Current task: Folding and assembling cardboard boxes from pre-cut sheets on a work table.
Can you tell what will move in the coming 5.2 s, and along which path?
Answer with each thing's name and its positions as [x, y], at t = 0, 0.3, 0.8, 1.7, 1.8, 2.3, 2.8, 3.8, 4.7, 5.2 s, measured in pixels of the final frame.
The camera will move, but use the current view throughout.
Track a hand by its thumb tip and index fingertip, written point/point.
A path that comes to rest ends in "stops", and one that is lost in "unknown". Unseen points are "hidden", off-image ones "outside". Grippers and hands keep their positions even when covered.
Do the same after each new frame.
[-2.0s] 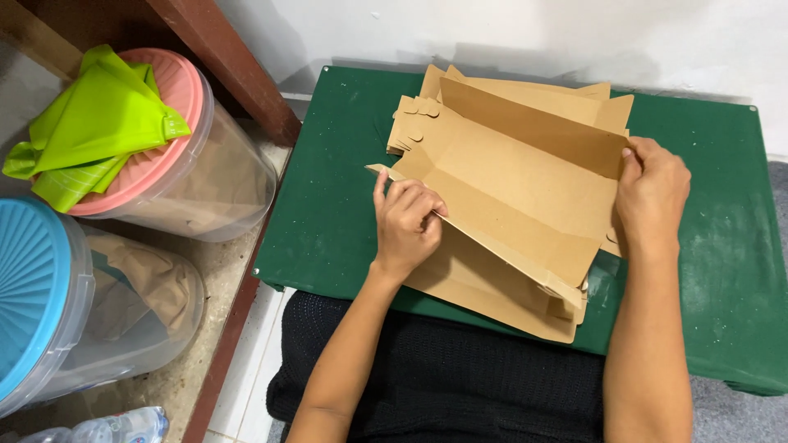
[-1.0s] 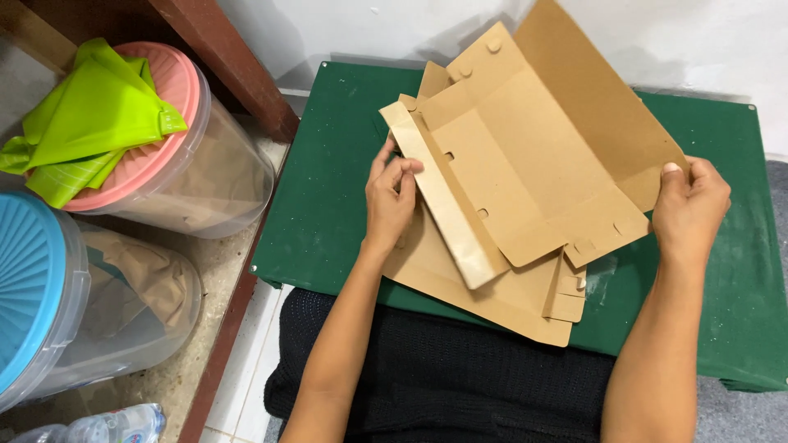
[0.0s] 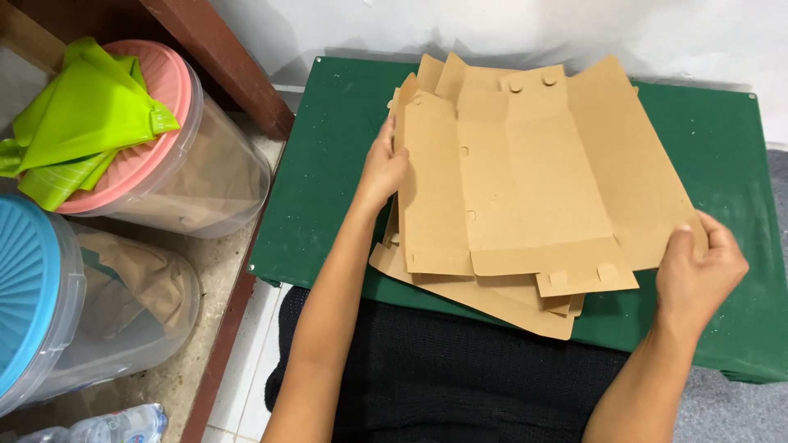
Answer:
brown pre-cut cardboard box sheet: [523, 178] [511, 166] [508, 167] [483, 149] [474, 155] [468, 154] [459, 154] [451, 156] stops
left hand: [399, 148]/[397, 111] [391, 124]/[404, 87] [421, 137]/[423, 114] [421, 215]/[448, 205] [412, 220]/[436, 212] [493, 287]/[507, 246] [476, 279]/[489, 247] [511, 271]/[521, 238] [516, 267]/[514, 236] [514, 270]/[511, 234]
right hand: [685, 232]/[686, 211] [638, 250]/[652, 229] [618, 245]/[636, 228] [605, 223]/[611, 211] [578, 239]/[587, 227] [532, 274]/[540, 252] [535, 254]/[536, 257] [529, 240]/[529, 239] [518, 265]/[534, 241] [512, 267]/[520, 239]

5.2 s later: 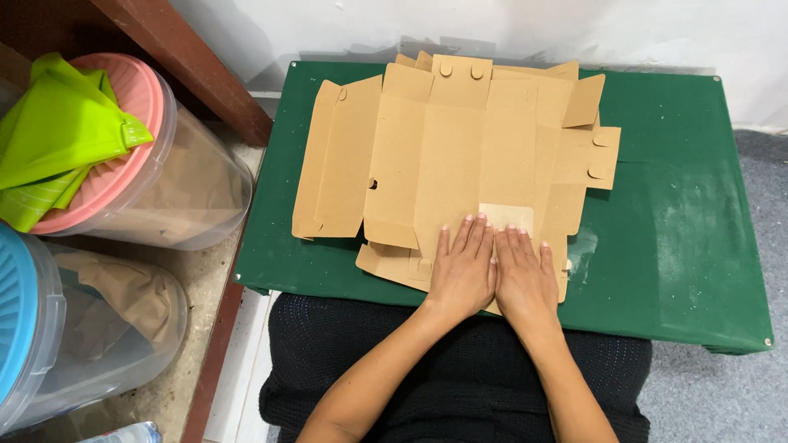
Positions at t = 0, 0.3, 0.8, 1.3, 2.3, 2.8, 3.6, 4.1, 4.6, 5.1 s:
left hand: [494, 263]/[490, 228] [494, 261]/[479, 225] [494, 261]/[483, 225] [494, 262]/[491, 227] [429, 249]/[437, 223] [417, 223]/[420, 209] [461, 249]/[456, 223] stops
right hand: [494, 260]/[500, 233] [498, 259]/[511, 233] [494, 258]/[506, 233] [497, 259]/[500, 231] [497, 251]/[511, 225] [494, 227]/[510, 230] [486, 227]/[510, 225] [476, 237]/[471, 230] [479, 240]/[478, 230] [473, 241]/[464, 231]

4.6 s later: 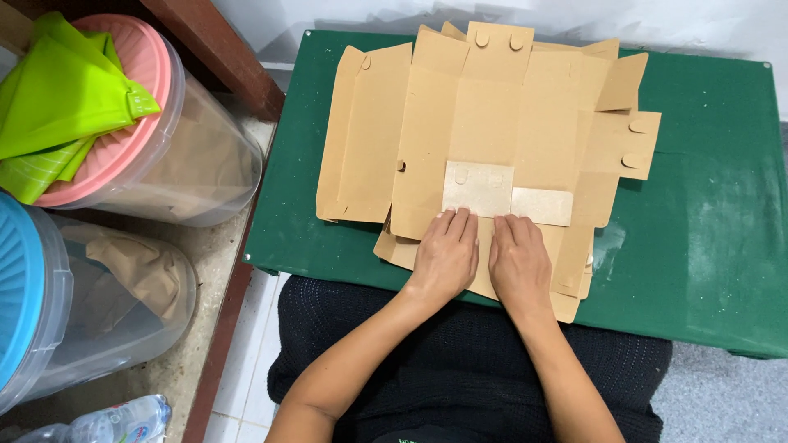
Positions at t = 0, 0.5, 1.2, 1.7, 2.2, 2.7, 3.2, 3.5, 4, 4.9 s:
brown pre-cut cardboard box sheet: [453, 135] [452, 135] [454, 135] [474, 131] [470, 131] [467, 129] [468, 131] [468, 132] [485, 141] [497, 137]
left hand: [478, 237]/[475, 214] [475, 236]/[477, 217] [475, 241]/[482, 219] [477, 241]/[485, 219] [483, 239]/[486, 217] [480, 241]/[481, 217] [478, 239]/[477, 217] [450, 237]/[455, 215] [467, 222]/[467, 222] [492, 241]/[494, 219]
right hand: [498, 230]/[497, 220] [491, 231]/[482, 220] [497, 234]/[488, 221] [495, 231]/[494, 223] [486, 233]/[495, 218] [481, 238]/[487, 218] [490, 230]/[493, 215] [498, 227]/[498, 217] [524, 235]/[527, 227] [502, 230]/[497, 221]

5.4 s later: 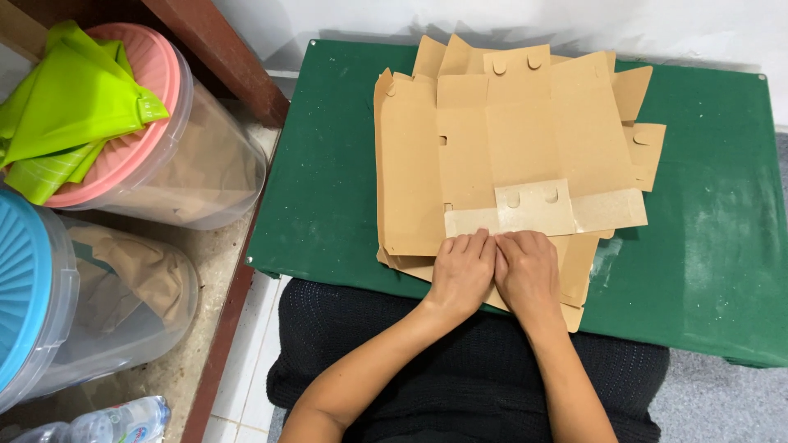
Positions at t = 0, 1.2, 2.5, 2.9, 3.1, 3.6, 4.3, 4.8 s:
brown pre-cut cardboard box sheet: [495, 153] [498, 143] [495, 142] [506, 127] [513, 131] [510, 135] [541, 140] [558, 145]
left hand: [487, 251]/[493, 238] [485, 264]/[470, 224] [459, 236]/[461, 225] [469, 225]/[473, 212] [482, 233]/[477, 209] [417, 212]/[414, 189] [399, 209]/[413, 170] [421, 197]/[424, 167]
right hand: [496, 245]/[494, 241] [493, 241]/[485, 227] [537, 233]/[548, 209] [532, 229]/[546, 200] [540, 231]/[556, 203] [542, 229]/[552, 205] [560, 234]/[577, 213] [564, 244]/[583, 217]

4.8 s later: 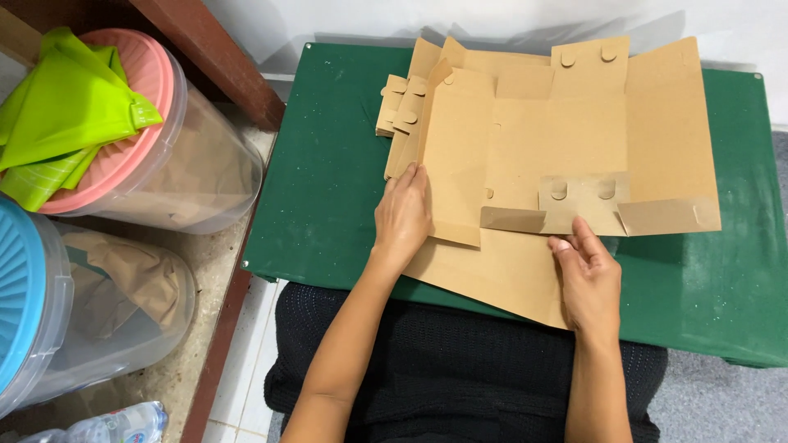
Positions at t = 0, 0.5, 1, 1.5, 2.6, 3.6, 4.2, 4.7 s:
brown pre-cut cardboard box sheet: [554, 145] [560, 143] [560, 141] [561, 141] [557, 133] [566, 147] [577, 143] [579, 135]
left hand: [418, 199]/[421, 169] [427, 209]/[431, 181] [427, 215]/[443, 195] [458, 231]/[460, 219] [465, 246]/[462, 222] [464, 246]/[468, 226] [464, 251]/[470, 227] [439, 232]/[450, 222]
right hand: [561, 245]/[581, 218] [477, 249]/[480, 229] [481, 213]/[487, 203] [478, 217]/[479, 213] [467, 235]/[467, 219] [469, 238]/[471, 227] [474, 239]/[487, 226] [474, 238]/[496, 222]

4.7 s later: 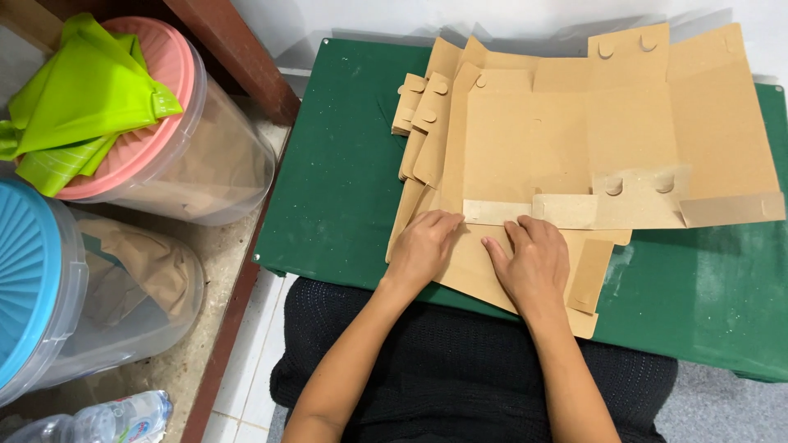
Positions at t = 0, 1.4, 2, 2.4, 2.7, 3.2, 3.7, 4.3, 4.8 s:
brown pre-cut cardboard box sheet: [597, 140] [593, 141] [591, 139] [592, 138] [591, 139] [590, 138] [596, 139] [598, 131] [503, 130]
left hand: [451, 232]/[462, 222] [459, 236]/[464, 223] [457, 235]/[459, 220] [457, 235]/[466, 221] [459, 233]/[467, 220] [456, 233]/[462, 223] [463, 213]/[465, 190] [458, 169]/[467, 136] [418, 199]/[387, 185]
right hand: [486, 239]/[508, 224] [484, 238]/[473, 220] [488, 234]/[480, 221] [501, 241]/[500, 225] [475, 244]/[471, 224] [506, 246]/[503, 226] [501, 237]/[501, 221] [477, 243]/[505, 214] [532, 251]/[515, 209]

